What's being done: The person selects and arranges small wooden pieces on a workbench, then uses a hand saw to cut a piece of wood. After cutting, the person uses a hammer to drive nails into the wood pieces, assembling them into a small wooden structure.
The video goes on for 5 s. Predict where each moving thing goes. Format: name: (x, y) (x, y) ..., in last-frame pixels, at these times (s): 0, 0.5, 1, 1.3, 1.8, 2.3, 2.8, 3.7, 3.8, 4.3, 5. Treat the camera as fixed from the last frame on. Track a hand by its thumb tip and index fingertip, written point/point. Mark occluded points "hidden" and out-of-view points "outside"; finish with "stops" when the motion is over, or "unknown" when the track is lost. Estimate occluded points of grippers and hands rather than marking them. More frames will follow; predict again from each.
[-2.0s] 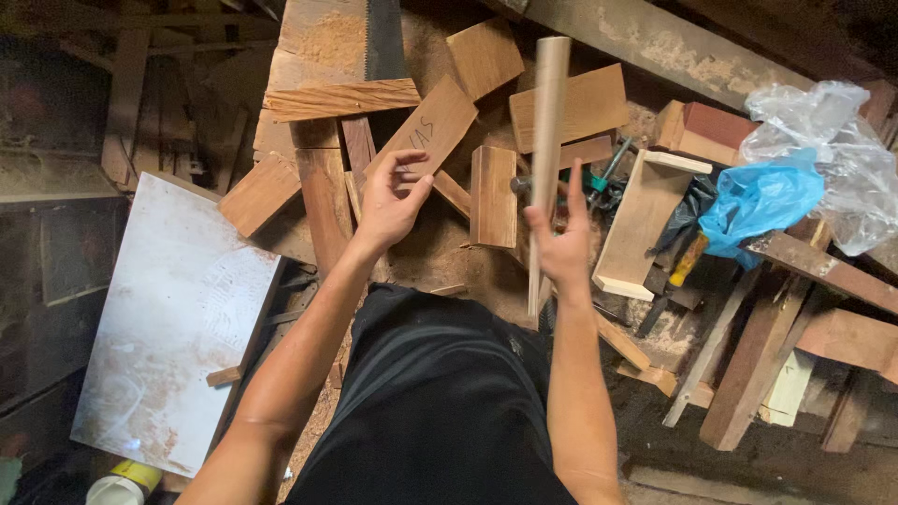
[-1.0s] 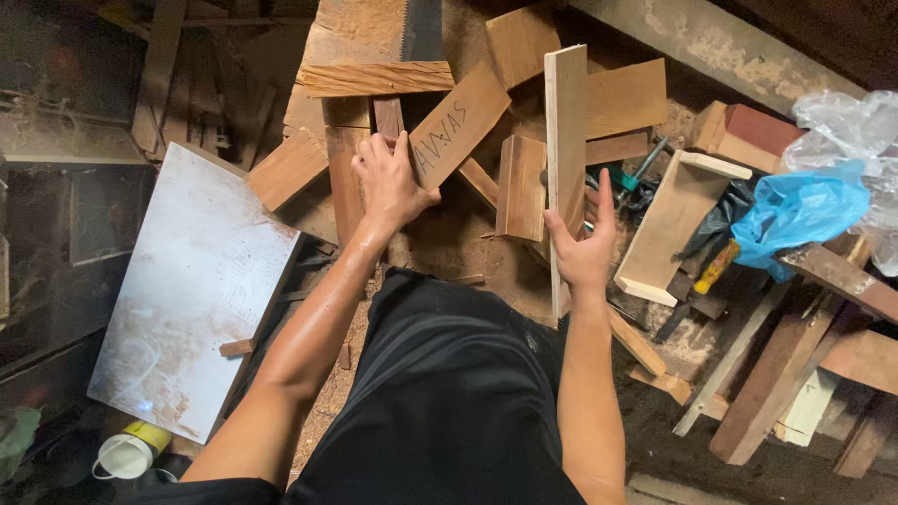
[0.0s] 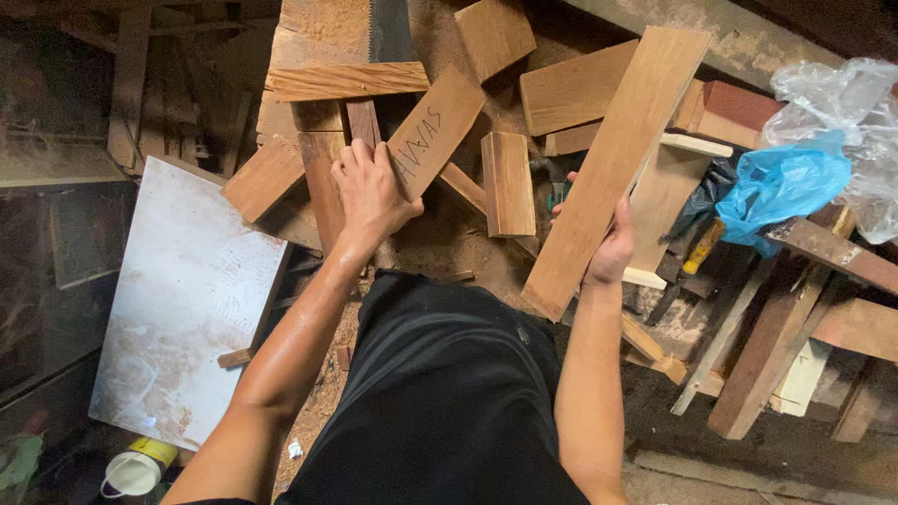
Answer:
long light plywood plank: (615, 171) (569, 164) (617, 183) (599, 167) (542, 171) (552, 183) (560, 185) (536, 195) (533, 199) (525, 213) (547, 157)
T-shaped wooden assembly with dark stem: (361, 112) (361, 112) (361, 112) (361, 112) (374, 111) (331, 114) (323, 88) (477, 117) (494, 104) (503, 70) (478, 171)
wooden AWAS sign on a post: (431, 135) (431, 135) (438, 128) (426, 137) (409, 175) stops
left hand: (416, 202)/(379, 146) (406, 181)/(376, 139) (435, 189)/(425, 145) (470, 216)/(462, 173) (385, 137)/(358, 121) (336, 139)/(327, 134) (328, 117)/(315, 100) (456, 113)/(481, 114) (470, 80)/(497, 84) (479, 20)/(500, 41) (440, 122)/(509, 174)
right hand: (627, 197)/(591, 169) (588, 184)/(558, 164) (637, 198)/(601, 171) (594, 192)/(593, 171) (539, 203)/(545, 176) (564, 209)/(552, 188) (569, 210)/(558, 190) (561, 215)/(548, 183) (550, 214)/(530, 191) (541, 219)/(528, 193) (556, 225)/(567, 180)

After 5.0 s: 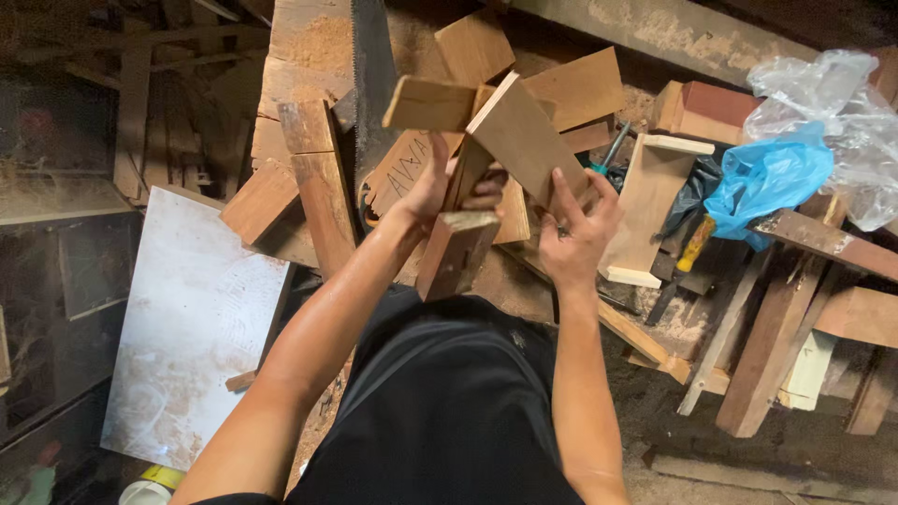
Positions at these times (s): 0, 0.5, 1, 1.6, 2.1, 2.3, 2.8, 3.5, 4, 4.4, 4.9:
long light plywood plank: (533, 151) (521, 176) (496, 176) (560, 183) (546, 194) (541, 194) (547, 192) (546, 181) (493, 179) (484, 156) (419, 196)
T-shaped wooden assembly with dark stem: (467, 168) (457, 221) (453, 249) (446, 130) (389, 127) (388, 124) (376, 130) (380, 143) stops
left hand: (427, 124)/(499, 170) (464, 164)/(512, 211) (487, 190)/(494, 175) (465, 152)/(446, 122) (406, 132)/(389, 124) (405, 135)/(381, 130) (395, 149)/(358, 128) (480, 184)/(460, 136) (494, 181)/(493, 154) (489, 188)/(488, 121) (426, 182)/(429, 182)
right hand: (548, 218)/(554, 171) (529, 210)/(504, 186) (498, 212)/(528, 164) (577, 190)/(560, 170) (544, 202)/(548, 176) (539, 217)/(542, 179) (546, 220)/(551, 173) (543, 218)/(553, 170) (496, 244)/(519, 178) (553, 201)/(570, 166) (537, 208)/(551, 186)

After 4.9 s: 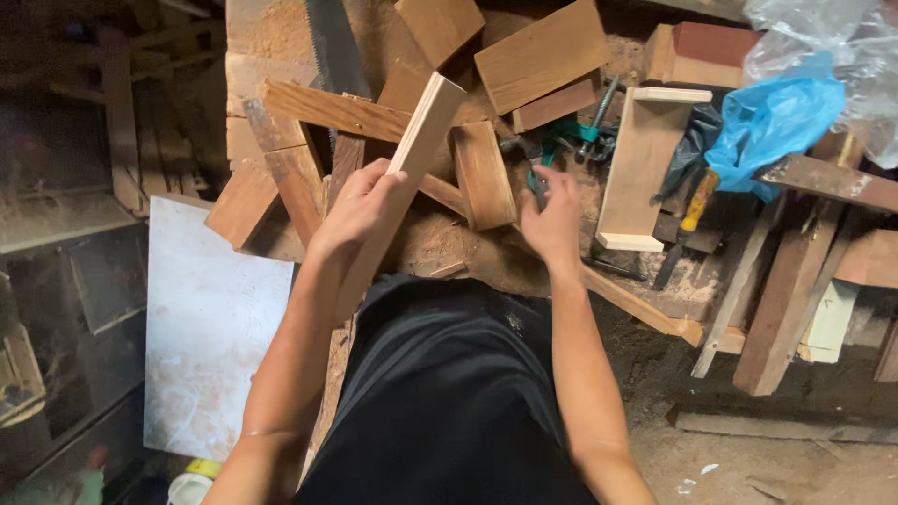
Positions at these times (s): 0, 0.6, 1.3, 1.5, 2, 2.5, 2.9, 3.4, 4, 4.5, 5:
long light plywood plank: (398, 189) (423, 184) (458, 189) (477, 208) (467, 242) (443, 258) (438, 243) (421, 216) (408, 210) (433, 179) (403, 207)
T-shaped wooden assembly with dark stem: (349, 143) (349, 143) (349, 143) (349, 143) (349, 143) (417, 121) (567, 12) outside (579, 12) stops
wooden AWAS sign on a post: (393, 140) (393, 140) (393, 140) (393, 140) (393, 140) (393, 140) (615, 7) (649, 9) (702, 42) stops
hand saw: (337, 56) (337, 56) (337, 56) (337, 56) (337, 56) (337, 56) (337, 56) (337, 56) (414, 65) (495, 79) (497, 117)
left hand: (402, 175)/(408, 174) (429, 173)/(430, 178) (462, 188)/(458, 185) (483, 208)/(470, 211) (471, 241)/(465, 243) (444, 255)/(444, 252) (436, 244)/(437, 240) (422, 214)/(424, 220) (404, 215)/(409, 213) (435, 196)/(431, 176) (447, 185)/(450, 167)
right hand: (525, 190)/(537, 165) (543, 152)/(563, 118) (587, 196)/(610, 172) (572, 200)/(584, 177) (535, 158)/(539, 141) (465, 91)/(484, 79) outside (662, 2)/outside (460, 173)/(465, 165) (540, 199)/(541, 192) (548, 227)/(557, 226)

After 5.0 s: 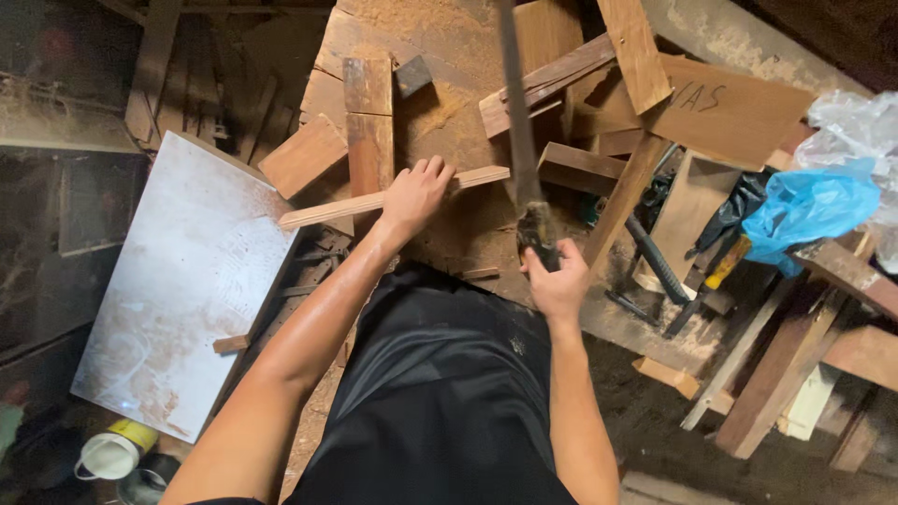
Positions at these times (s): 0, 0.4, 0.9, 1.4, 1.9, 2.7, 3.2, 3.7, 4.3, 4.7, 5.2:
long light plywood plank: (393, 198) (385, 208) (407, 215) (428, 213) (430, 212) (430, 212) (430, 212) (430, 212) (430, 212) (430, 212) (438, 193)
hand saw: (519, 126) (496, 146) (521, 156) (528, 157) (512, 142) (483, 53) (497, 33) (552, 37) (496, 16) (473, 16) (453, 31)
thick weathered wood block with saw groove: (370, 137) (370, 137) (370, 137) (370, 137) (388, 147) (364, 55) outside (437, 26) (430, 5) stops
left hand: (441, 187)/(448, 171) (432, 185)/(440, 168) (450, 188)/(450, 178) (459, 217)/(460, 176) (421, 183)/(371, 147) (408, 148)/(351, 83) (384, 44)/outside (430, 76)/(462, 18) (437, 130)/(442, 80) (409, 183)/(407, 149) (423, 209)/(425, 162)
right hand: (528, 248)/(537, 249) (514, 251)/(525, 251) (538, 263)/(550, 260) (545, 271)/(559, 268) (536, 262)/(550, 259) (504, 234)/(516, 234) (516, 223)/(527, 220) (529, 224)/(542, 221) (501, 221)/(512, 220) (502, 227)/(513, 227) (495, 230)/(508, 229)

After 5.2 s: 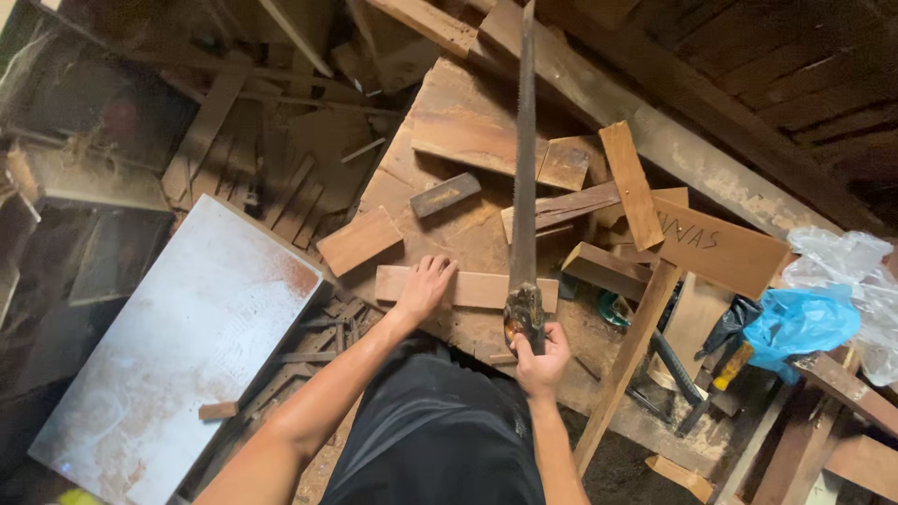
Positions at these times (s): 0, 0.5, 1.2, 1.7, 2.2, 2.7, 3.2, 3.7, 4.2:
hand saw: (525, 189) (512, 204) (564, 222) (566, 224) (531, 219) (545, 219) (541, 221) (541, 221) (558, 223)
short orange-brown wood block: (359, 241) (347, 249) (462, 263) (465, 266) (408, 255) (428, 224) (387, 254) stops
small dark wood block: (445, 195) (445, 195) (445, 195) (445, 195) (445, 195) (445, 195) (452, 212) (466, 202) (481, 239)
left hand: (446, 299)/(455, 258) (404, 255)/(383, 208) (472, 264)/(486, 231) (481, 283)/(490, 248) (421, 258)/(404, 215) (448, 207)/(465, 183) (444, 247)/(438, 173) (465, 222)/(452, 176) (454, 229)/(476, 241)
right hand: (518, 331)/(530, 332) (521, 344)/(533, 345) (542, 354)/(554, 357) (545, 351)/(556, 352) (530, 349)/(543, 349) (534, 350)/(547, 351) (531, 345)/(545, 348) (529, 345)/(542, 347) (540, 344)/(550, 345)

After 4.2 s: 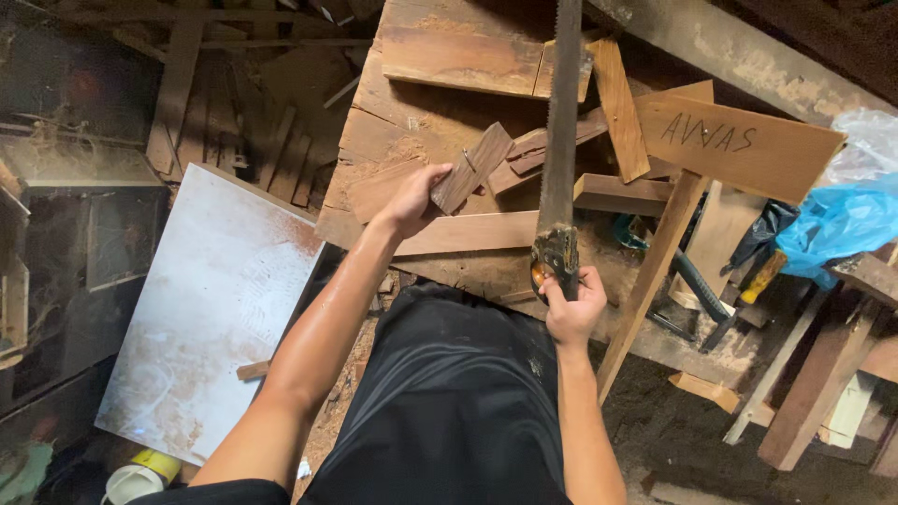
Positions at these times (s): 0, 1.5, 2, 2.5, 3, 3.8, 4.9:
hand saw: (561, 140) (438, 146) (415, 151) (420, 168) (413, 146) (437, 178) (425, 164)
small dark wood block: (471, 167) (386, 174) (410, 186) (412, 195) (411, 189) (400, 200) (382, 202)
left hand: (446, 163)/(473, 173) (431, 202)/(419, 167) (411, 192)/(420, 175) (417, 191)/(423, 176) (414, 190)/(419, 176) (422, 193)/(422, 183) (425, 194)/(427, 181)
right hand: (552, 275)/(562, 275) (477, 263)/(486, 264) (469, 249)/(479, 264) (483, 269)/(493, 285) (477, 249)/(489, 268) (492, 268)/(500, 288) (483, 257)/(497, 271)

